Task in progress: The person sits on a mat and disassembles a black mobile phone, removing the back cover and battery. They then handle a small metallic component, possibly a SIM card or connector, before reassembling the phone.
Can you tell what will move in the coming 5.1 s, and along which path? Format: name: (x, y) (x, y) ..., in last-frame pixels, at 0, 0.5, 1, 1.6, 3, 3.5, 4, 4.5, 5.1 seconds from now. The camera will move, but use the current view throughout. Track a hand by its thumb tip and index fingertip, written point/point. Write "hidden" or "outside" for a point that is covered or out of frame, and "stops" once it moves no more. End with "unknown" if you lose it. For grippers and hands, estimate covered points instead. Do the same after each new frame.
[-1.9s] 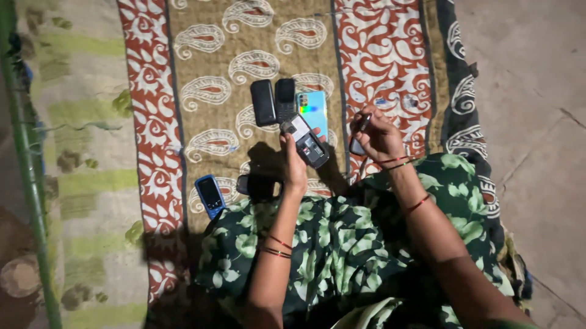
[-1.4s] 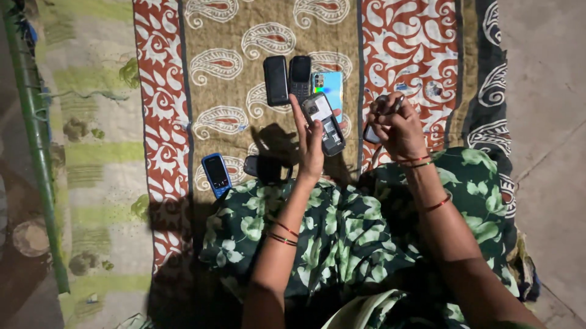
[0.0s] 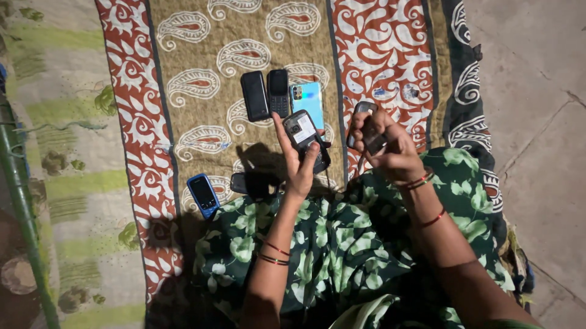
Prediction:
black mobile phone with open back: (306, 140) (314, 142) (311, 139) (302, 138) (321, 156) stops
black phone battery with white label: (372, 137) (381, 133) (364, 120) (343, 138) (354, 119) (346, 124) (325, 130) (329, 135) (349, 159)
left hand: (315, 143)/(275, 113) (312, 143)/(279, 114) (315, 142)/(274, 113) (330, 144)/(273, 113) (283, 150)/(281, 136) (290, 144)/(289, 142) (334, 145)/(334, 141) (331, 149)/(329, 146) (337, 158)/(338, 155)
right hand: (376, 162)/(381, 131) (378, 144)/(387, 125) (364, 127)/(365, 117) (343, 144)/(347, 133) (356, 122)/(358, 112) (349, 128)/(351, 119) (335, 149)/(333, 138) (340, 156)/(340, 149) (344, 168)/(344, 157)

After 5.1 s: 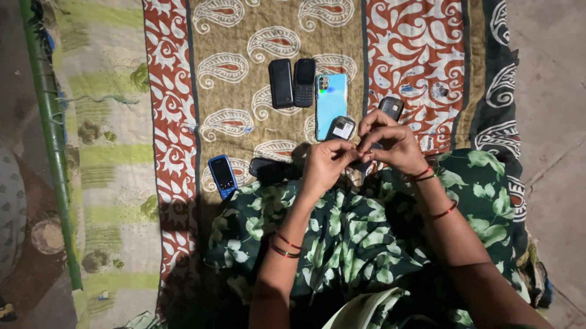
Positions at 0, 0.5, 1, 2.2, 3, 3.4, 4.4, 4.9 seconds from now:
black phone battery with white label: (368, 152) (365, 164) (363, 158) (352, 137) (378, 130) (380, 130) (367, 127) (338, 143)
left hand: (357, 151)/(358, 148) (360, 158)/(361, 157) (361, 153)/(361, 147) (350, 142)/(362, 127) (338, 175)/(327, 153) (369, 198)/(364, 178) (355, 132)/(357, 118) (334, 125)/(349, 118)
right hand: (363, 160)/(364, 150) (366, 166)/(364, 155) (366, 156)/(361, 145) (359, 147)/(359, 145) (373, 144)/(369, 139) (375, 145)/(371, 140) (384, 150)/(376, 151) (382, 127)/(378, 119)

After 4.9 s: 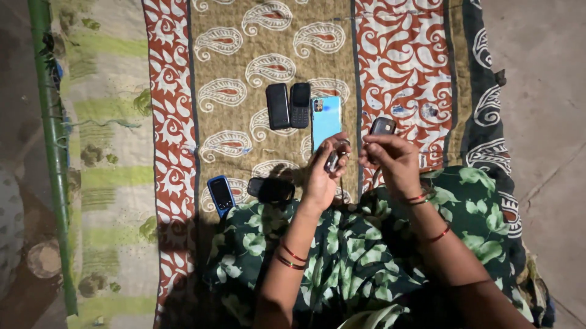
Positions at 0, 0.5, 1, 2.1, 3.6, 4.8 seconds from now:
black phone battery with white label: (331, 161) (342, 159) (347, 165) (347, 171) stops
left hand: (327, 144)/(341, 137) (356, 165)/(362, 146) (353, 160)/(348, 158) (353, 166)/(351, 158) (353, 167)/(355, 160) (358, 168)/(358, 161)
right hand: (373, 145)/(369, 137) (382, 145)/(381, 137) (379, 164)/(385, 162) (368, 176)/(366, 167) (374, 176)/(372, 168) (374, 178)/(372, 170)

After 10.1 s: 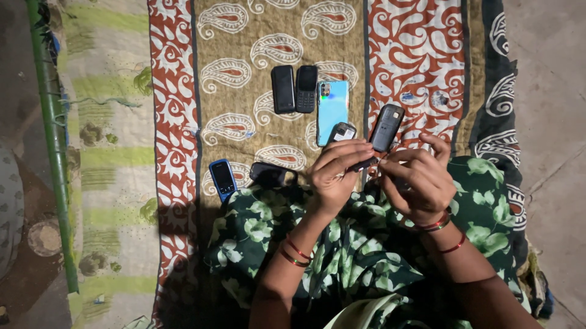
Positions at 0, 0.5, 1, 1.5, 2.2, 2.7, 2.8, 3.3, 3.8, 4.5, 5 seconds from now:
black phone battery with white label: (363, 164) (364, 165) (354, 151) (354, 150) (365, 152) (367, 151) (368, 150) (382, 162) (374, 162) (371, 164) (373, 167)
left hand: (365, 159)/(371, 151) (364, 160)/(372, 151) (355, 151)/(357, 132) (347, 145)/(345, 131) (367, 160)/(358, 124) (364, 155)/(355, 128) (354, 154)/(355, 133) (379, 176)/(379, 151) (370, 167)/(366, 164) (365, 170)/(369, 150) (370, 174)/(376, 149)
right hand: (384, 168)/(385, 161) (390, 166)/(387, 160) (395, 157)/(397, 152) (419, 147)/(418, 147) (392, 160)/(394, 156) (391, 143)/(384, 137) (385, 154)/(376, 143) (386, 158)/(378, 152) (378, 160)/(373, 155) (414, 148)/(410, 140) (395, 167)/(399, 167)

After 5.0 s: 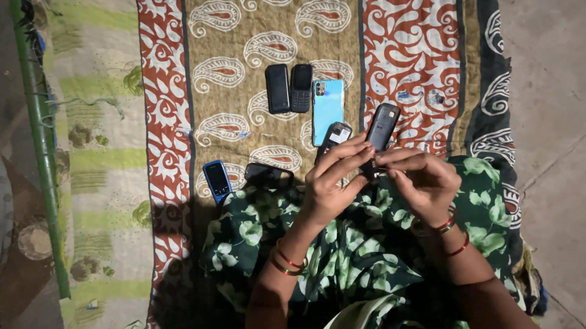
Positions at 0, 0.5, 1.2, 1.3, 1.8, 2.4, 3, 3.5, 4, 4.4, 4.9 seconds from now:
black phone battery with white label: (369, 168) (372, 171) (373, 174) (373, 174) (373, 174) (341, 142) (350, 136) (361, 139) (359, 141) (356, 136) (370, 136)
left hand: (366, 175)/(372, 150) (366, 176)/(377, 153) (370, 180)/(380, 155) (370, 181)/(380, 156) (370, 182)/(381, 159) (335, 146)/(335, 125) (345, 139)/(335, 133) (353, 146)/(355, 132) (349, 140)/(351, 130) (331, 127)/(333, 127) (343, 146)/(331, 137)
right hand: (391, 168)/(394, 168) (391, 171)/(395, 168) (397, 168)/(400, 167) (395, 170)/(399, 169) (395, 171)/(399, 169) (392, 133)/(396, 130) (360, 142)/(359, 135) (367, 134)/(360, 132) (369, 133)/(361, 132) (367, 130)/(363, 128) (376, 124)/(372, 119)

